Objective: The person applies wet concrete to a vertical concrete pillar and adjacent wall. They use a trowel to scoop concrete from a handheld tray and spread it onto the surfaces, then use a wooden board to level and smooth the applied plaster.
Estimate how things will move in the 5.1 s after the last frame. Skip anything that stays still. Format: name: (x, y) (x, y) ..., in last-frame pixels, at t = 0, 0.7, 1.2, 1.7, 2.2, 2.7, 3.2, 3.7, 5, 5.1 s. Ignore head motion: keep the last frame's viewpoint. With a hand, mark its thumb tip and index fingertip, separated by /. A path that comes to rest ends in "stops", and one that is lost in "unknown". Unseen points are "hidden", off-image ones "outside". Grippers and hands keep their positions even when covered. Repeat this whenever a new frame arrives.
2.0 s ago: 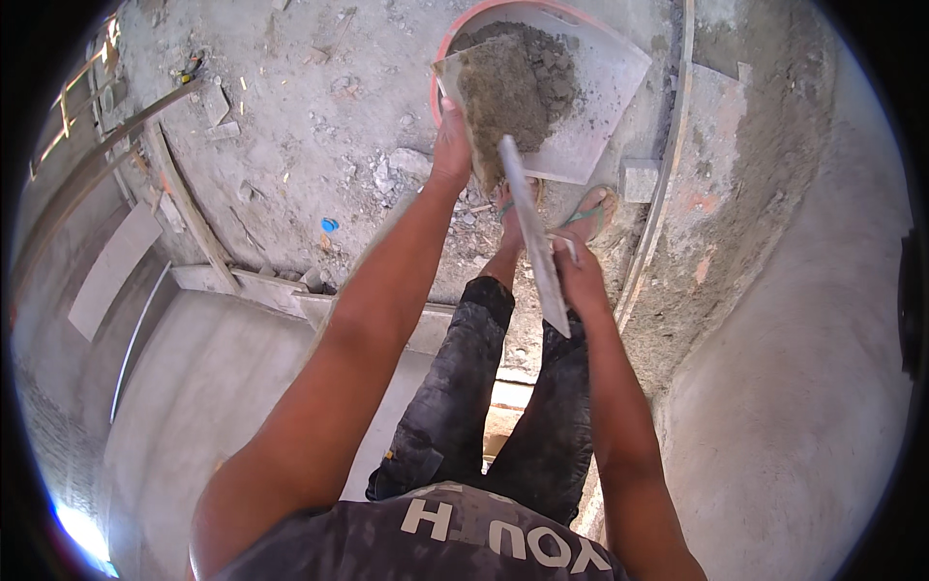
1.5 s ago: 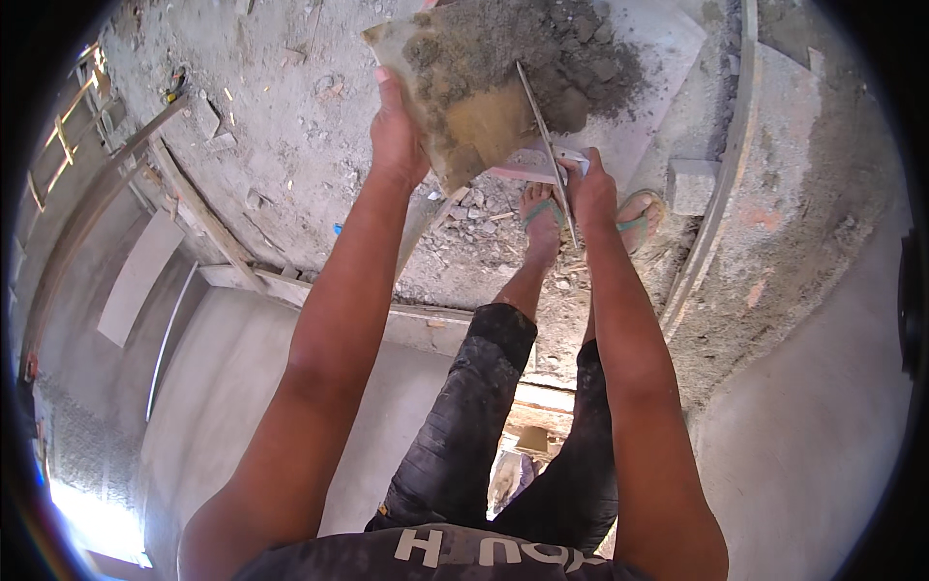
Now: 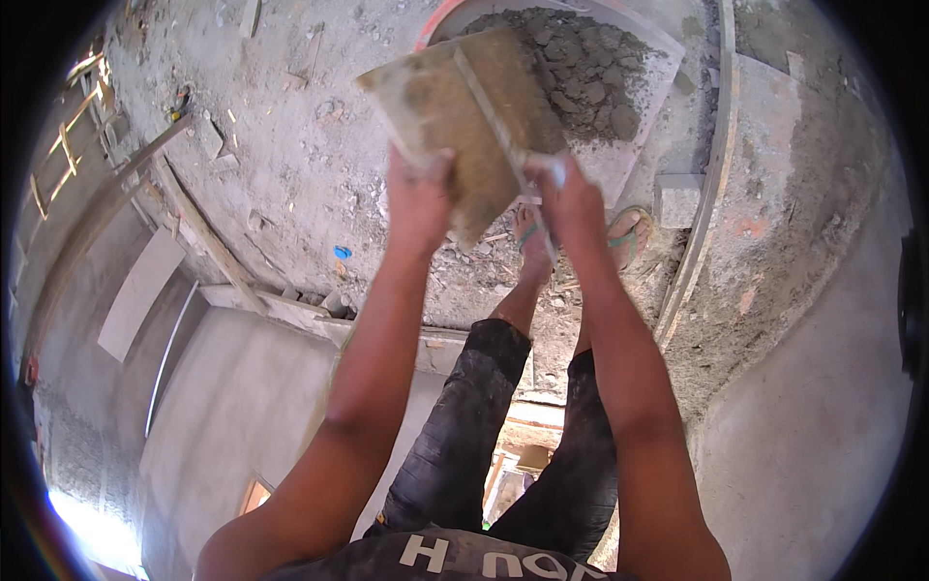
steel plastering trowel: (520, 163) (559, 134) (564, 177) (602, 360) (523, 418) (607, 368) (575, 382) (635, 361) (494, 388) (478, 377)
small square mortar board: (464, 128) (478, 110) (422, 137) (458, 270) (622, 410) (631, 431) stops
long reddish plywood board: (762, 232) (762, 232) (762, 232) (762, 232) (762, 232) (762, 232) (762, 232) (762, 232) (431, 225) (333, 232)
left hand: (459, 151)/(432, 118) (477, 122)/(455, 88) (375, 179)/(353, 144) (381, 366)/(367, 282) (634, 456)/(639, 436) (641, 414)/(643, 391) (681, 274)/(674, 263) (685, 299)/(684, 289) (356, 387)/(354, 368) (294, 391)/(287, 380)
right hand: (540, 156)/(560, 160) (567, 140)/(590, 152) (566, 169)/(586, 179) (620, 372)/(610, 364) (553, 412)/(549, 393) (561, 395)/(566, 380) (565, 393)/(559, 384) (648, 380)/(641, 365) (532, 376)/(530, 366) (509, 362)/(511, 350)

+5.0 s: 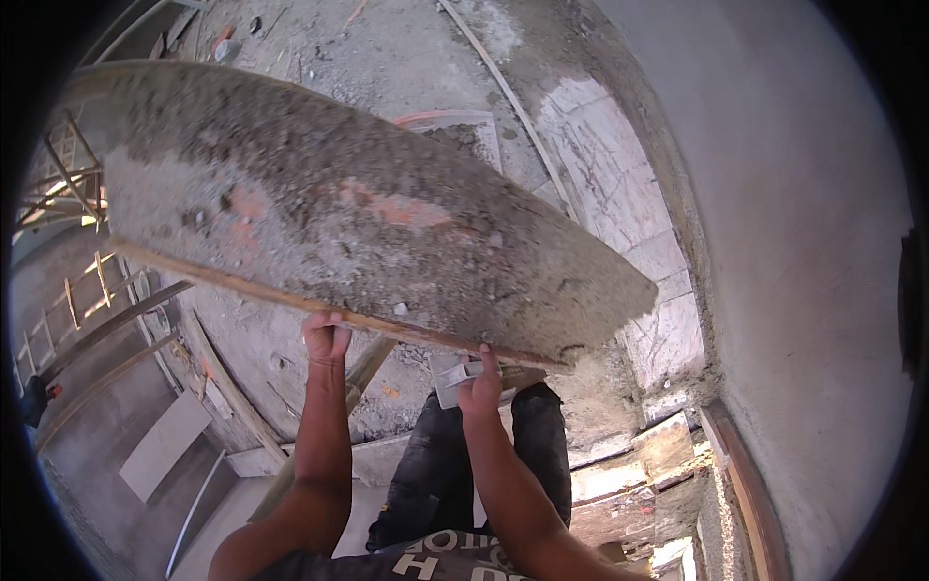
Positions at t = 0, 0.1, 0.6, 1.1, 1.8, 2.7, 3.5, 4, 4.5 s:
steel plastering trowel: (462, 376) (441, 360) (379, 281) (558, 244) (458, 38) (168, 55) (101, 91) (369, 164) (353, 144)
long reddish plywood board: (370, 225) (326, 235) (250, 246) (281, 210) (267, 123) (242, 117) (263, 116) (308, 152) (333, 137)
left hand: (333, 317)/(333, 302) (293, 338)/(290, 328) (263, 327)/(257, 317) (279, 270)/(274, 271) (261, 228)/(252, 216) (263, 232)/(249, 214) (261, 235)/(251, 204) (247, 241)/(243, 208) (241, 217)/(246, 206)
right hand: (486, 350)/(485, 349) (455, 331)/(458, 329) (381, 253)/(385, 253) (546, 252)/(556, 248) (491, 80)/(503, 73) (188, 41)/(212, 9) (110, 125)/(120, 94) (377, 170)/(385, 158) (384, 175)/(390, 147)

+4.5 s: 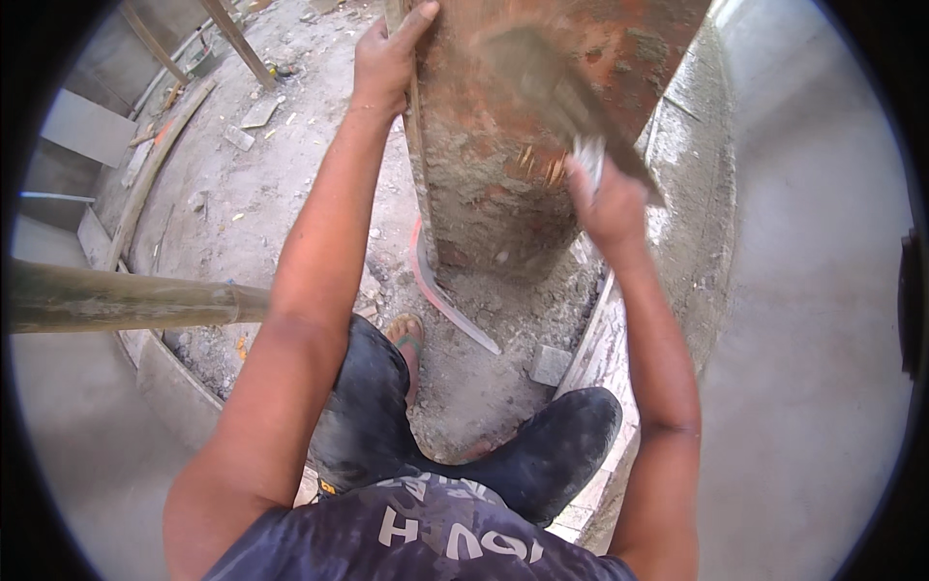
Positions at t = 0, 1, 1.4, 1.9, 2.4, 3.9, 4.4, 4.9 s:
steel plastering trowel: (575, 119) (546, 292) (600, 205) (566, 252) (520, 164) (573, 288) (612, 318) (639, 430)
long reddish plywood board: (530, 102) (491, 141) (492, 150) (472, 160) (474, 137) (464, 117) (563, 63) (692, 143)
left hand: (433, 11)/(436, 19) (389, 34)/(404, 32) (380, 33)/(397, 31) (359, 42)/(373, 37) (385, 37)/(392, 28) (191, 9)/outside outside (670, 79)/(669, 81)
right hand: (562, 169)/(578, 164) (538, 303)/(552, 310) (592, 221)/(607, 224) (563, 265)/(578, 268) (519, 203)/(532, 211) (538, 292)/(546, 305) (593, 299)/(584, 310) (614, 399)/(612, 388)

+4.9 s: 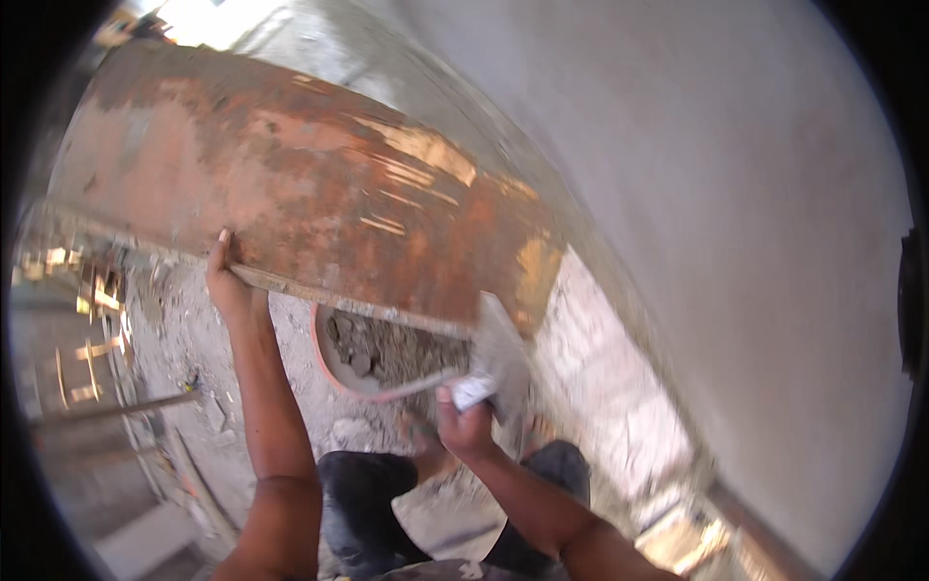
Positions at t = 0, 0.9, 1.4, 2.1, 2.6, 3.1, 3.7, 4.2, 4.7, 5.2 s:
steel plastering trowel: (498, 370) (561, 451) (557, 421) (450, 439) (441, 433) (471, 421) (486, 425) (489, 450) (469, 444) (461, 412)
long reddish plywood board: (298, 189) (552, 341) (552, 326) stops
small wood scrap: hidden (411, 329) (411, 329) (411, 329) (390, 311) (411, 396) (467, 423) stops
left hand: (223, 243)/(228, 235) (538, 389)/(541, 389) (499, 385)/(499, 397) (355, 343)/(352, 345) (395, 330)/(389, 321) (405, 395)/(405, 389) (433, 342)/(433, 336) (440, 417)/(443, 416) (384, 403)/(381, 399) (361, 290)/(357, 275)
right hand: (438, 393)/(435, 384) (503, 459)/(502, 459) (514, 445)/(520, 440) (441, 467)/(450, 468) (430, 459)/(437, 459) (446, 452)/(458, 450) (457, 449)/(462, 452) (459, 466)/(462, 464) (446, 460)/(448, 461) (438, 410)/(443, 412)

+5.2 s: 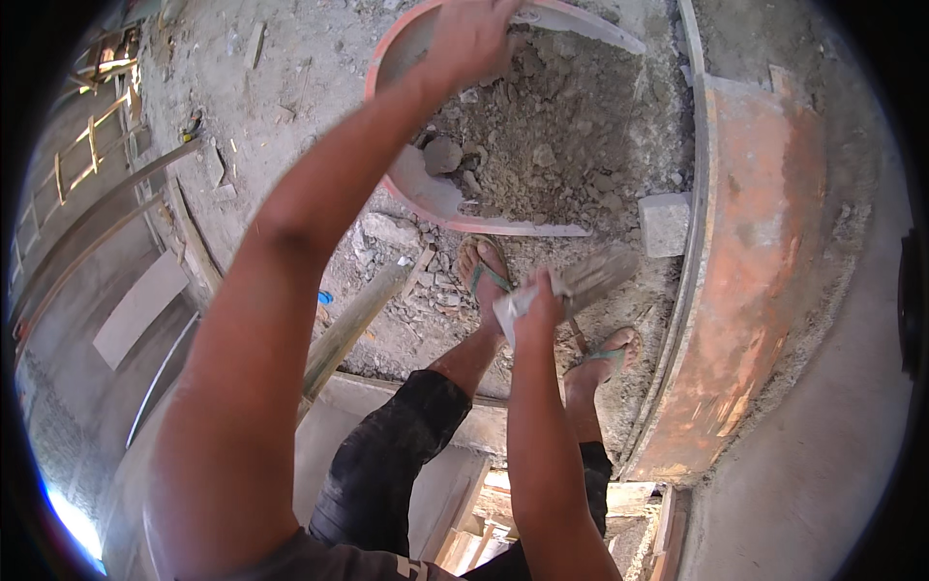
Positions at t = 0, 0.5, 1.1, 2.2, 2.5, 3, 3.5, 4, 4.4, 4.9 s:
steel plastering trowel: (569, 288) (629, 290) hidden hidden outside (659, 366) (701, 263) (759, 235) (689, 382) (802, 216)
pink plastic scoop tray: (501, 123) (499, 166) (446, 213) outside outside outside stops
left hand: (520, 38)/(528, 9) (411, 102)/(401, 92) (86, 216)/(162, 208) unknown
right hand: (541, 269)/(542, 268) (547, 265)/(570, 270) unknown

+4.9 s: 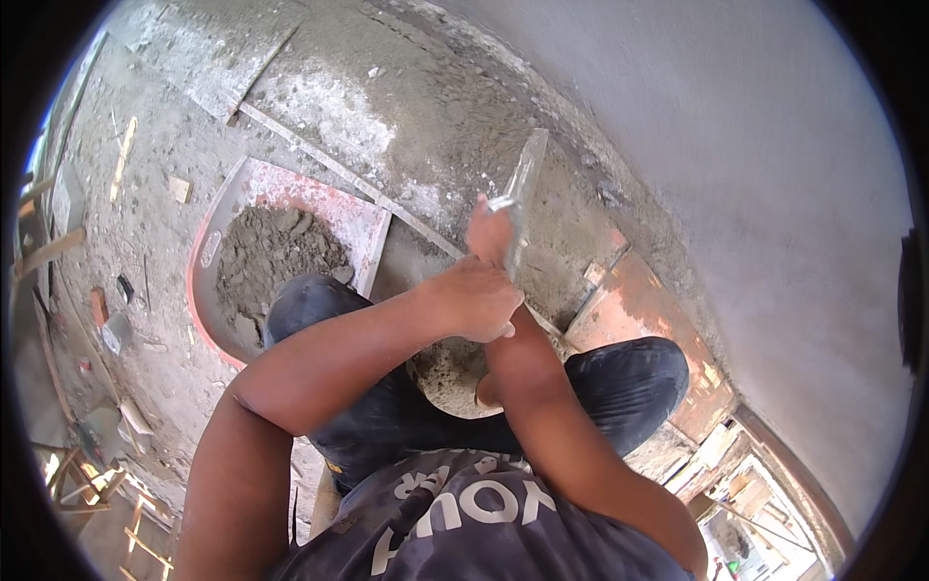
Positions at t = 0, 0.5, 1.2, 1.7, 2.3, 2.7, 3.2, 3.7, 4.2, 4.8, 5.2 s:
steel plastering trowel: (520, 196) (498, 146) (486, 202) (484, 101) (400, 181) (399, 84) (381, 55) (374, 61) (453, 194) (415, 82) (380, 179)
left hand: (502, 333)/(499, 310) (587, 269)/(580, 246) (501, 305)/(499, 296) (479, 326)/(476, 320) (469, 348)/(467, 344) (465, 347)/(461, 340) (460, 355)/(462, 343) (472, 371)/(476, 351) (474, 373)/(473, 356) (480, 370)/(482, 363) (468, 376)/(469, 365)
right hand: (493, 202)/(494, 222) (463, 134)/(465, 154) (497, 205)/(518, 190) (469, 103)/(506, 96) (409, 181)/(434, 165) (399, 82)/(431, 77) (382, 42)/(411, 54) (384, 56)/(406, 77) (465, 189)/(490, 178) (389, 103)/(406, 89) (392, 171)/(417, 155)

